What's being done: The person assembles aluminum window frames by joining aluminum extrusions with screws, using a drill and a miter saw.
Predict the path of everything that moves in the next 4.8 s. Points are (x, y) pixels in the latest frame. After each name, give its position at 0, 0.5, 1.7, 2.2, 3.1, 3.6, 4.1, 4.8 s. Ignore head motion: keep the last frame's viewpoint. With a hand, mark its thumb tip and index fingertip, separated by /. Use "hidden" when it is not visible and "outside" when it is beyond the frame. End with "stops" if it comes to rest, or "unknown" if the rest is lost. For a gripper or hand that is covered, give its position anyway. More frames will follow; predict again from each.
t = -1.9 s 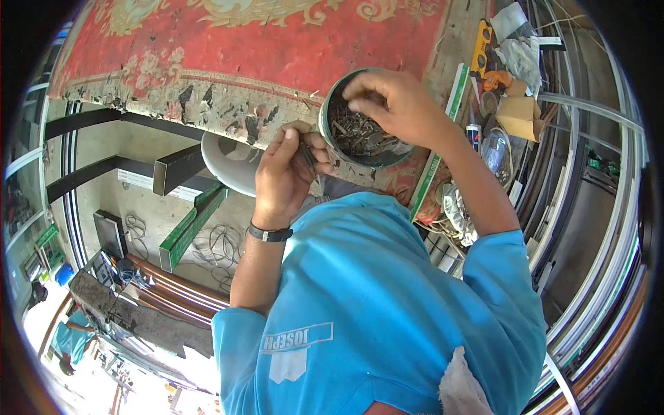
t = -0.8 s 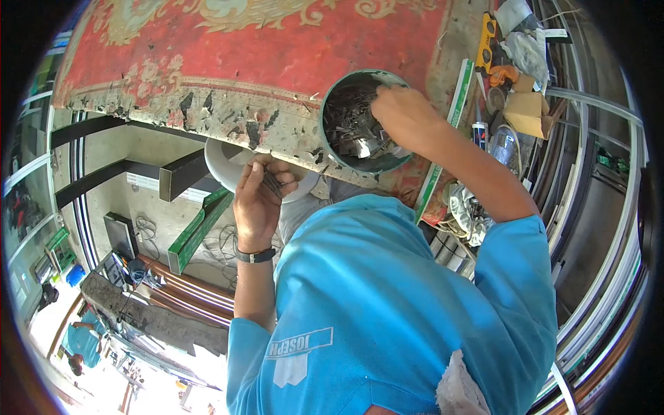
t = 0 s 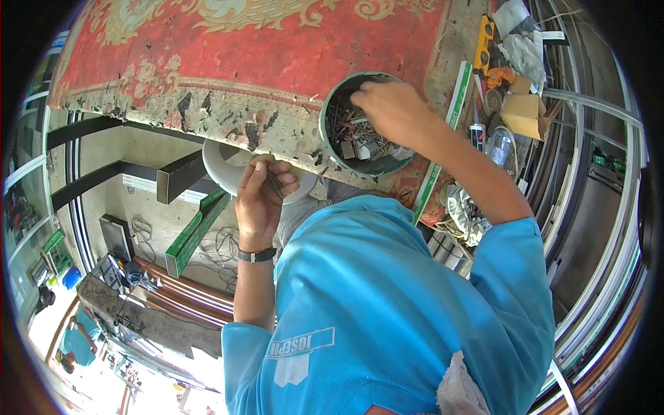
bunch of dark screws: (274, 184) (271, 186) (274, 193) (274, 193) (273, 192) (273, 192) (275, 193) (283, 196)
left hand: (258, 165)/(271, 157) (255, 168)/(268, 160) (260, 175)/(273, 168) (261, 174)/(273, 166) (258, 173)/(272, 164) (258, 171)/(272, 162) (260, 174)/(274, 164) (268, 176)/(283, 167)
right hand: (378, 111)/(364, 101) (386, 112)/(382, 107) (380, 127)/(379, 123) (373, 116)/(372, 108) (372, 119)/(370, 111) (383, 131)/(382, 128) (379, 140)/(382, 136) (381, 144)/(384, 135)

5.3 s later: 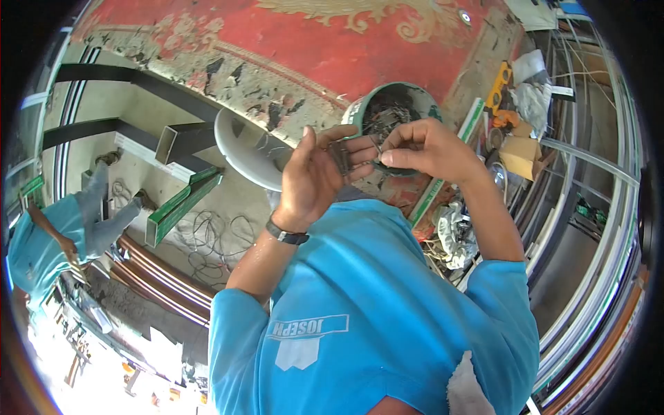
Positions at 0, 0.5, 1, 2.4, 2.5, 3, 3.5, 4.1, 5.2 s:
bunch of dark screws: (339, 158) (323, 169) (318, 165) (299, 168) (300, 168) (303, 165) (321, 162) (327, 157) (320, 160)
left hand: (306, 126)/(355, 127) (325, 147)/(335, 129) (316, 148)/(324, 134) (289, 140)/(309, 160) (290, 141)/(310, 159) (296, 138)/(315, 156) (312, 130)/(335, 148) (325, 121)/(336, 148) (318, 127)/(330, 147)
right hand: (384, 158)/(383, 159) (413, 121)/(412, 114) (404, 142)/(404, 142) (402, 134)/(402, 130) (400, 137)/(402, 134) (400, 138)/(402, 133) (398, 121)/(398, 122) (412, 121)/(408, 115) (409, 108)/(404, 121)

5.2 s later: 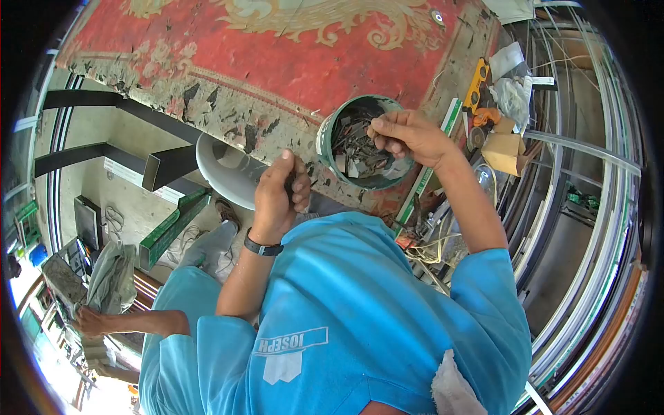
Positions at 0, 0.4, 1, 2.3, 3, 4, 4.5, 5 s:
bunch of dark screws: (290, 183) (318, 165) (298, 189) (286, 196) (284, 198) hidden hidden (310, 205)
left hand: (285, 151)/(299, 169) (346, 154)/(345, 144) (306, 160)/(309, 167) (296, 170)/(298, 177) (295, 173)/(297, 180) (316, 180)/(322, 173) (347, 181)/(335, 177) (322, 187)/(327, 197)
right hand: (375, 122)/(372, 135) (356, 137)/(353, 156) (364, 147)/(340, 133) (373, 139)/(368, 133) (373, 140)/(372, 138) (359, 141)/(358, 132) (365, 143)/(363, 133) (385, 136)/(384, 131)

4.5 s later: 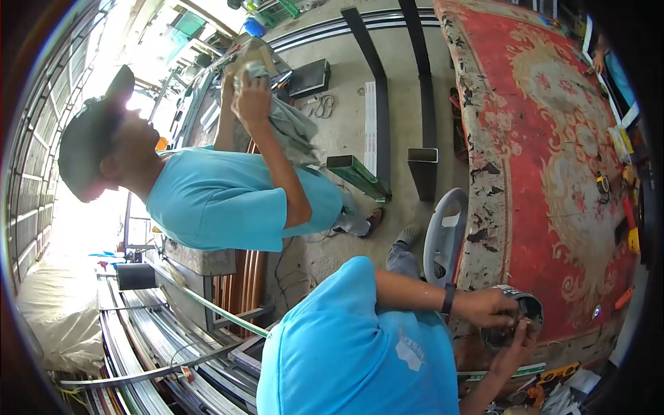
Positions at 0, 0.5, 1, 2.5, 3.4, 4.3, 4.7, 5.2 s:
bunch of dark screws: hidden (485, 312) (485, 293) (513, 312) (489, 292) (484, 290) stops
left hand: (509, 326)/(504, 318) (498, 313)/(490, 319) (504, 277)/(489, 291) (524, 326)/(523, 323) (507, 284)/(497, 292) (499, 280)/(496, 288) stops
right hand: (524, 323)/(526, 318) (527, 332)/(528, 330) (514, 317)/(517, 310) (520, 333)/(516, 332) (519, 323)/(521, 323) (520, 319)/(520, 315) (502, 332)/(508, 313) (523, 329)/(526, 321)

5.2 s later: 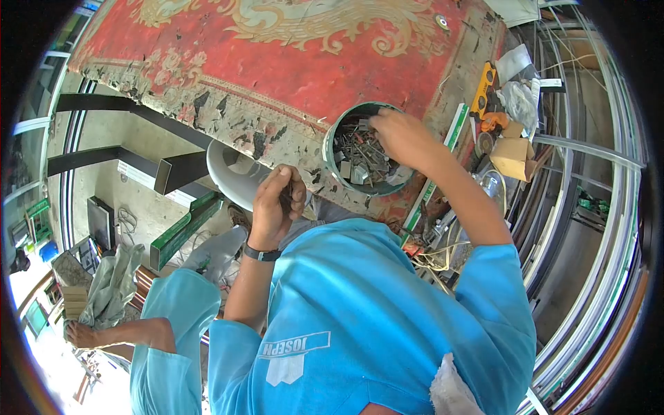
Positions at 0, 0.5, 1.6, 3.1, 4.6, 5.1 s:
left hand: (285, 169)/(296, 179) (285, 168)/(293, 179) (285, 170)/(295, 181) (287, 166)/(293, 179) (278, 174)/(287, 186) (270, 159)/(308, 165)
right hand: (386, 136)/(378, 128) (361, 138)/(361, 137) (369, 144)/(364, 136) (375, 138)/(376, 134) (357, 134)/(360, 133) (371, 148)/(365, 132)

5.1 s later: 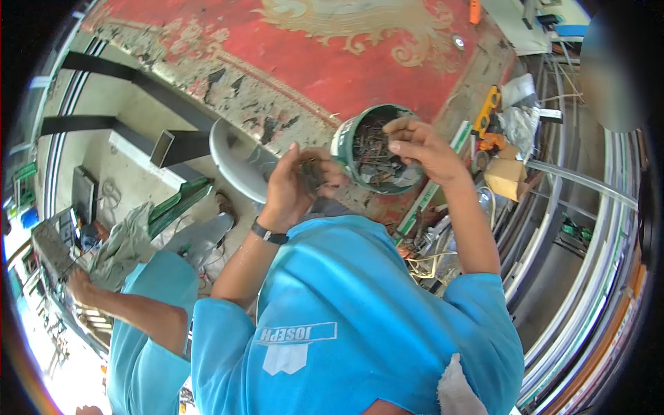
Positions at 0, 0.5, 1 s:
left hand: (292, 142)/(328, 154) (276, 152)/(326, 153) (237, 215)/(251, 215)
right hand: (392, 146)/(386, 131) (347, 156)/(347, 141) (260, 191)/(239, 206)

